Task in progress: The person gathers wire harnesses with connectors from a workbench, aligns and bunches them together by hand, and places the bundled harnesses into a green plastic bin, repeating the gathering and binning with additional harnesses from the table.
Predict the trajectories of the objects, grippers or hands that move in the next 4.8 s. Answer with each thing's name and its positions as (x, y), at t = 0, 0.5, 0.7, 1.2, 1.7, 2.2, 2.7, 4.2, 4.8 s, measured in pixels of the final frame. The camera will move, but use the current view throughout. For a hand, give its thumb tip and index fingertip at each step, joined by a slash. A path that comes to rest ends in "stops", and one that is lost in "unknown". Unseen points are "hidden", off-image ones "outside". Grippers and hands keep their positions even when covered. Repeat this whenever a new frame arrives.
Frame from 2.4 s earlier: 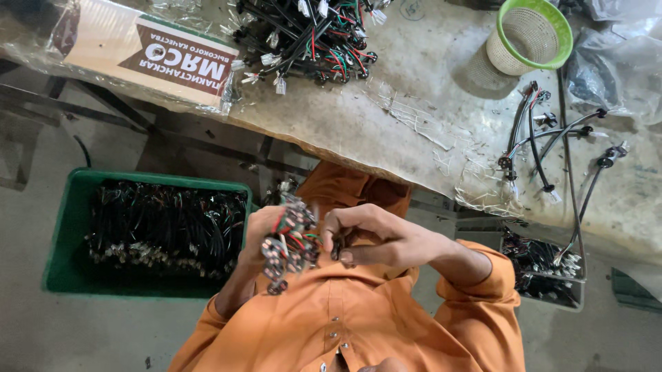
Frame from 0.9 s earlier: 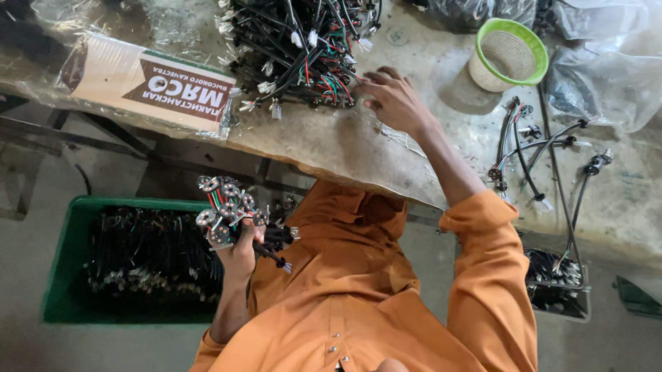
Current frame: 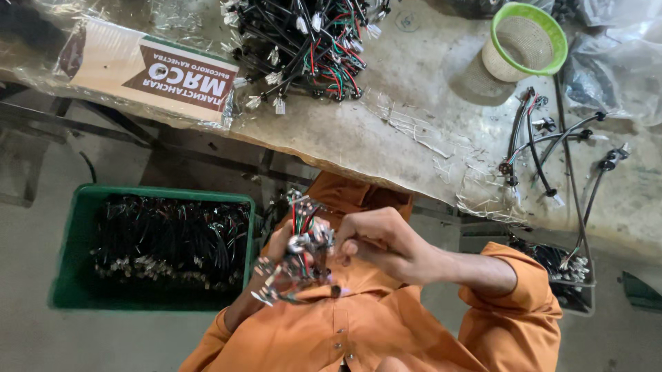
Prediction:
large bundle of black wire harnesses: (298, 251) (276, 226) (238, 227) (218, 215) (237, 217) (310, 241) (248, 208) (218, 228) (234, 223)
single black wire harness: hidden hidden hidden (347, 63) (363, 118) (341, 253) (341, 253) (341, 253) (379, 221)
left hand: (292, 219)/(322, 226) (288, 232)/(275, 212) (261, 215)/(256, 195) (246, 206)/(239, 201) (263, 207)/(261, 207) (309, 202)/(327, 206) (276, 204)/(281, 208) (247, 218)/(247, 223) (258, 220)/(257, 219)
right hand: (344, 248)/(343, 256) (343, 190)/(339, 194) (355, 67)/(350, 52) (385, 83)/(368, 75) (378, 178)/(382, 161) (360, 256)/(361, 251) (351, 233)/(348, 225) (395, 261)/(384, 259) (397, 262)/(373, 259)

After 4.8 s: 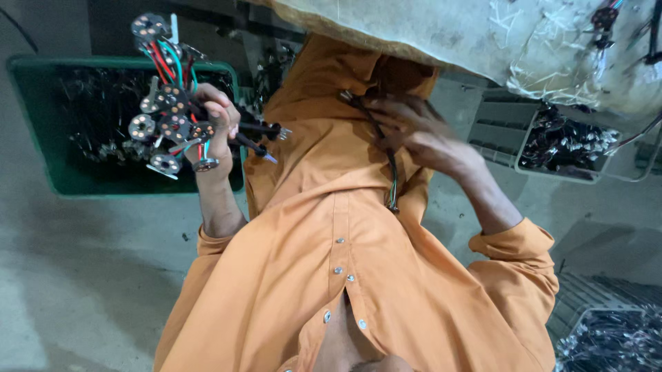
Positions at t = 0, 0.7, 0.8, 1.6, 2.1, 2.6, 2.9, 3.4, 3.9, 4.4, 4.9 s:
large bundle of black wire harnesses: (186, 112) (199, 113) (219, 114) (133, 132) (133, 141) (141, 135) (150, 149) (165, 139) (152, 137) (154, 156) (140, 142)
single black wire harness: (387, 147) (318, 131) (254, 132) hidden hidden hidden hidden hidden hidden hidden hidden
left hand: (218, 106)/(220, 102) (223, 114)/(235, 91) (217, 117)/(229, 98) (41, 125)/(83, 110) (83, 127)/(89, 108) (109, 132)/(96, 102) (136, 121)/(127, 116) (177, 130)/(178, 116) (150, 113)/(147, 113) (175, 132)/(150, 118) (149, 113)/(121, 93)
right hand: (407, 147)/(377, 144) (339, 128)/(321, 111) (287, 130)/(269, 113) (383, 33)/(394, 20) (402, 66)/(407, 55) (379, 74)/(382, 63) (374, 76)/(376, 70) (369, 77)/(372, 70) (367, 79)/(369, 72) (364, 80)/(366, 74) (361, 79)/(363, 75)

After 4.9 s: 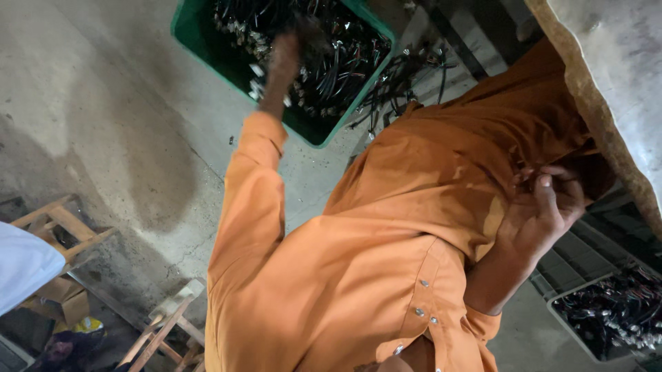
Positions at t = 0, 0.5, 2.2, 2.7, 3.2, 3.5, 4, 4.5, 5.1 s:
large bundle of black wire harnesses: (288, 60) (300, 54) hidden hidden hidden hidden hidden hidden hidden
left hand: (315, 42)/(307, 8) (322, 36)/(283, 6) unknown
right hand: (546, 176)/(551, 174) (541, 178)/(548, 174) (584, 228)/(603, 226) (584, 225)/(600, 228) (603, 211)/(612, 210) (601, 223)/(609, 223) (579, 225)/(589, 224) (571, 232)/(581, 234) (660, 244)/outside

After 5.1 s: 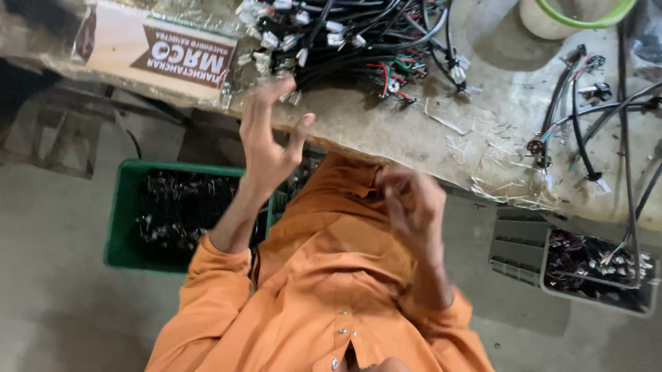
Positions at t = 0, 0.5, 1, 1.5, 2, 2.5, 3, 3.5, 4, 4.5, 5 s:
small bundle of black wire harnesses: hidden hidden hidden (348, 164) (251, 156) (278, 199) (297, 200) (294, 197) (289, 200) (292, 203) (289, 193)
left hand: (313, 117)/(291, 87) (279, 182)/(278, 178) (302, 184)/(302, 181) (335, 188)/(317, 139) (266, 165)/(274, 166) (313, 230)/(304, 209) (302, 203)/(308, 204) (308, 200)/(307, 204) (294, 198)/(297, 207) (299, 204)/(300, 202) (293, 196)/(293, 192)

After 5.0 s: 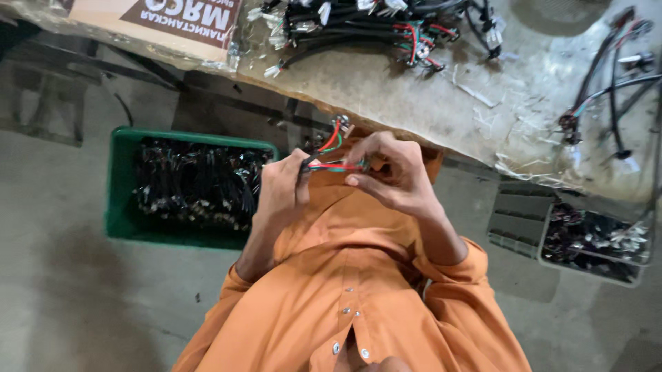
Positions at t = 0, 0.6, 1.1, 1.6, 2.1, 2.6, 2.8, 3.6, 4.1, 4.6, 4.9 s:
small bundle of black wire harnesses: (308, 165) (315, 177) (315, 177) (327, 195) (264, 169) (263, 166) (258, 169) (237, 175) (293, 164) (294, 152) (301, 166)
left hand: (310, 168)/(309, 163) (316, 177)/(316, 175) (314, 183)/(315, 175) (325, 198)/(321, 192) (275, 160)/(282, 155) (265, 156)/(281, 165) (262, 157)/(275, 164) (255, 176)/(270, 175) (291, 154)/(295, 175) (286, 151)/(288, 159) (303, 164)/(302, 161)
right hand: (345, 179)/(357, 161) (361, 194)/(368, 178) (368, 182)/(394, 160) (391, 189)/(394, 179) (400, 51)/(412, 6) (396, 58)/(400, 37) (396, 49)/(404, 35) (472, 52)/(471, 40) (329, 132)/(321, 114) (390, 144)/(390, 121) (391, 167)/(398, 152)

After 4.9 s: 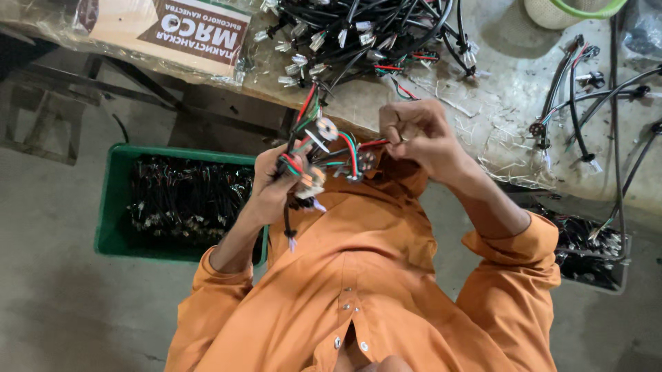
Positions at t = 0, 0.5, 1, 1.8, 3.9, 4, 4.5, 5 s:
small bundle of black wire harnesses: (305, 165) (305, 163) (305, 166) (308, 169) (272, 162) (271, 163) (277, 156) (306, 145)
left hand: (306, 166)/(305, 163) (311, 166)/(308, 169) (299, 167)/(292, 179) (312, 155)/(311, 163) (275, 148)/(279, 162) (274, 147)/(278, 162) (292, 173)/(287, 177) (310, 148)/(307, 164)
right hand: (387, 161)/(392, 150) (367, 161)/(361, 146) (396, 135)/(407, 150) (370, 188)/(375, 173) outside outside (411, 158)/(414, 148) (383, 143)/(388, 130)

